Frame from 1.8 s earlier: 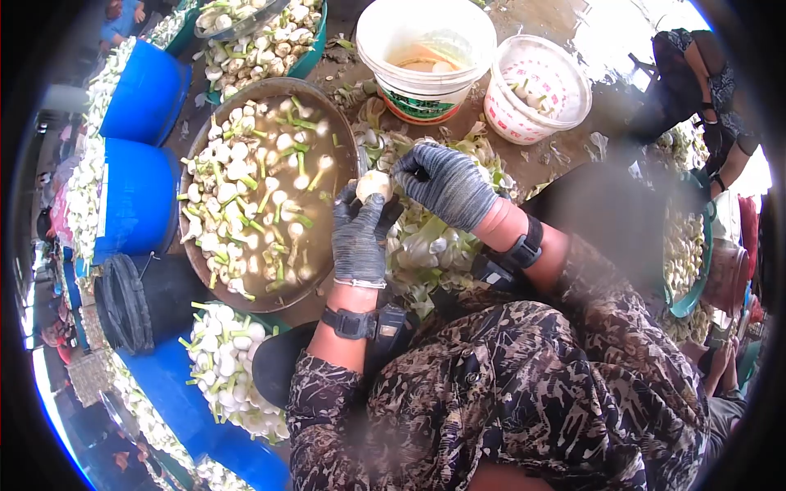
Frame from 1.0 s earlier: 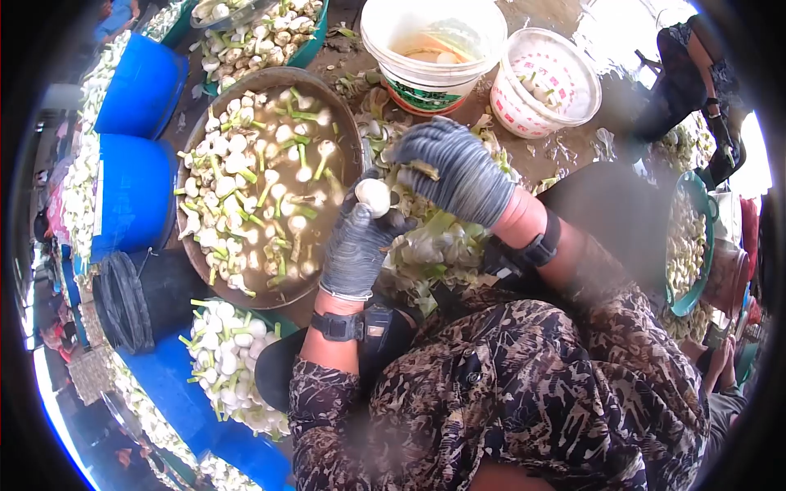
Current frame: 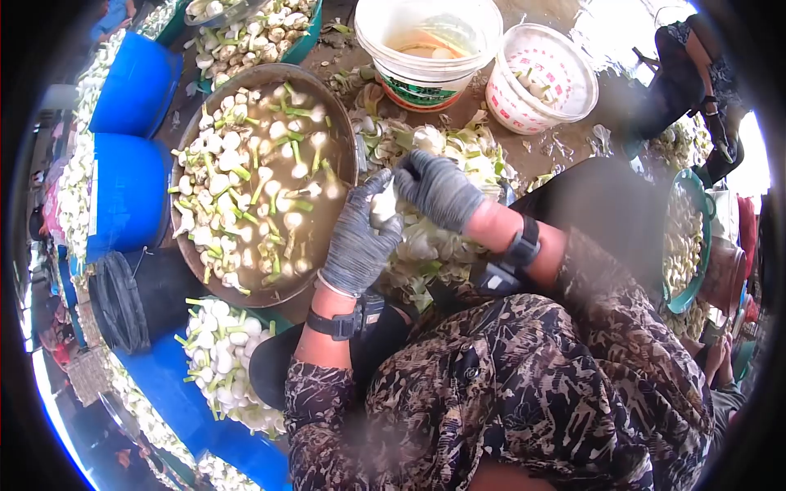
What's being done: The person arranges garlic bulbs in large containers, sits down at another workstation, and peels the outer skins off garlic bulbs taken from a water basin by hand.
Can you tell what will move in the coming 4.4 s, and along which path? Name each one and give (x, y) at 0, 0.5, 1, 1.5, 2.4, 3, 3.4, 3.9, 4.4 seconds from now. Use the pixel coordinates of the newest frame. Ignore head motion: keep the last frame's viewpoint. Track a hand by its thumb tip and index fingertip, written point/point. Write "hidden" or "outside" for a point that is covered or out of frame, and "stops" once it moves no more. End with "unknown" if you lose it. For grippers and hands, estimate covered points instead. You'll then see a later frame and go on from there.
garlic bulb with green stem: (383, 205) (383, 208) (378, 185) (418, 187) hidden hidden hidden hidden hidden
garlic bulb with green stem: hidden hidden hidden hidden hidden (375, 173) (377, 176) (381, 170) (405, 175)
left hand: (393, 216)/(383, 171) (390, 217)/(369, 162) (378, 193)/(379, 182) (422, 200)/(403, 161) (298, 206)/(298, 190) (372, 182)/(363, 161) (385, 180)/(366, 169) (372, 178)/(369, 152) (396, 179)/(405, 172)
right hand: (399, 181)/(402, 175) (390, 188)/(394, 178) (397, 186)/(400, 183) (422, 150)/(411, 165) (328, 197)/(328, 184) (390, 184)/(391, 145) (404, 169)/(407, 163) (421, 135)/(427, 134) (432, 167)/(433, 158)

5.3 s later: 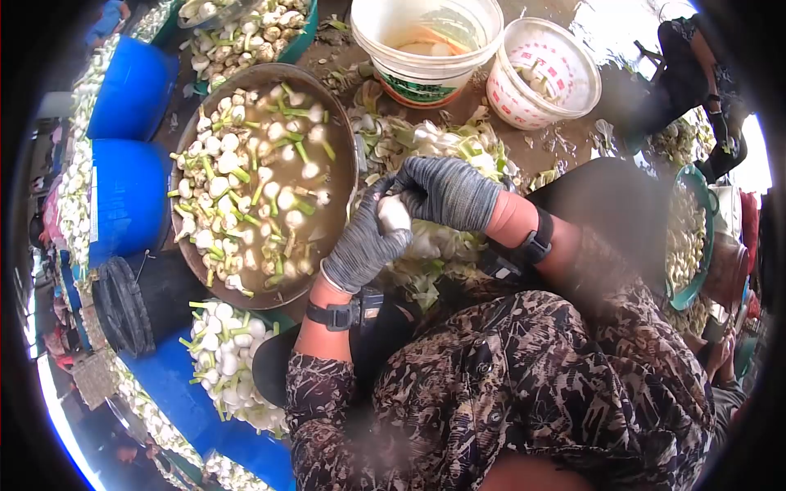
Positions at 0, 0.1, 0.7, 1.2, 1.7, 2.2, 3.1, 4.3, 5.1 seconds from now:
garlic bulb with green stem: (393, 214) (389, 218) (389, 207) (400, 207) (378, 193) (343, 222) hidden hidden hidden
garlic bulb with green stem: hidden hidden hidden hidden hidden hidden (307, 175) (380, 183) (357, 198)
left hand: (407, 230)/(394, 177) (402, 232)/(386, 176) (399, 223)/(380, 170) (381, 216)/(388, 184) (392, 198)/(366, 168) (309, 179)/(319, 165) (293, 228)/(290, 207) (382, 195)/(368, 174) (334, 205)/(356, 184)
right hand: (407, 196)/(405, 185) (399, 195)/(399, 186) (403, 185)/(411, 179) (420, 163)/(422, 160) (402, 199)/(417, 202) (422, 198)/(429, 184) (308, 186)/(300, 165) (409, 178)/(413, 172) (436, 141)/(444, 136)

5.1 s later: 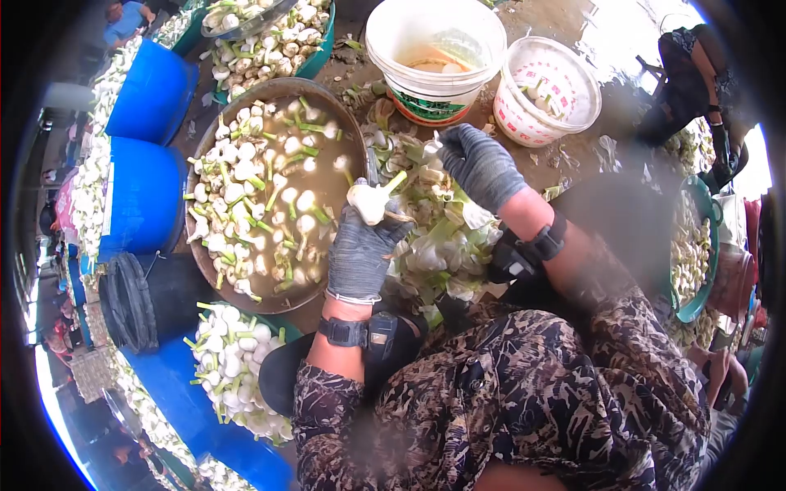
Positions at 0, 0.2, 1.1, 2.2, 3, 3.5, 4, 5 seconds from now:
garlic bulb with green stem: (368, 201) (376, 202) (384, 208) (383, 212) (400, 212) (374, 203) hidden hidden
garlic bulb with green stem: (341, 163) (341, 163) (341, 163) (341, 163) (341, 163) (341, 163) (341, 163) (383, 193)
left hand: (346, 207)/(368, 188) (360, 205)/(379, 189) (390, 220)/(379, 194) (378, 219)/(378, 193) (413, 227)/(401, 192) (358, 191)/(379, 189) (405, 217)/(396, 194) (350, 205)/(372, 194)
right hand: (443, 152)/(451, 147) (400, 202)/(405, 189) (408, 206)/(407, 194) (438, 159)/(439, 148) (417, 199)/(417, 191) (431, 246)/(430, 238) (502, 73)/(503, 68) (394, 194)/(383, 178)

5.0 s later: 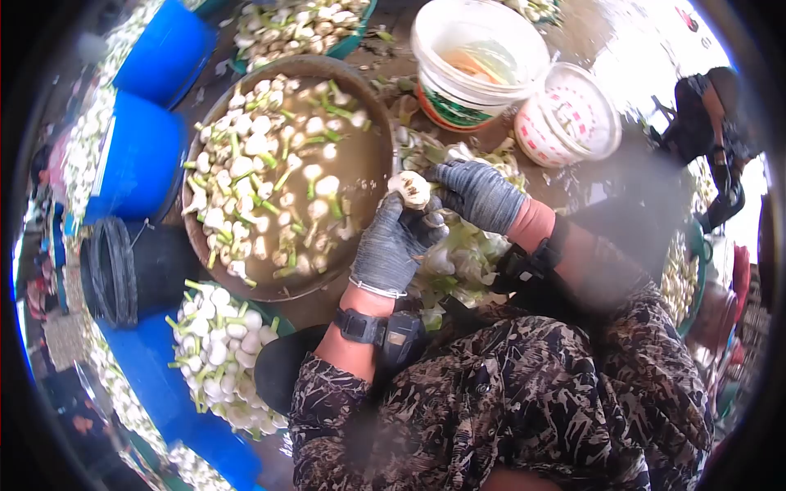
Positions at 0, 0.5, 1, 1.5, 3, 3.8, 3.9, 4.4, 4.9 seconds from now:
garlic bulb with green stem: (409, 190) (426, 183) (420, 184) (409, 196) (409, 238) (413, 210) (415, 216) (428, 208) (401, 188)
left hand: (390, 197)/(413, 190) (447, 191)/(437, 174) (441, 192)/(426, 175) (421, 201)/(430, 176) (382, 183)/(426, 188) (447, 225)/(437, 181) (447, 223)/(435, 187) (454, 213)/(447, 187) (434, 181)/(427, 158)
right hand: (436, 193)/(427, 176) (482, 179)/(486, 175) (467, 170)/(470, 167) (467, 173)/(464, 168) (451, 230)/(449, 218) (453, 196)/(452, 193) (450, 204)/(455, 200) (468, 175)/(467, 179) (472, 186)/(460, 195)

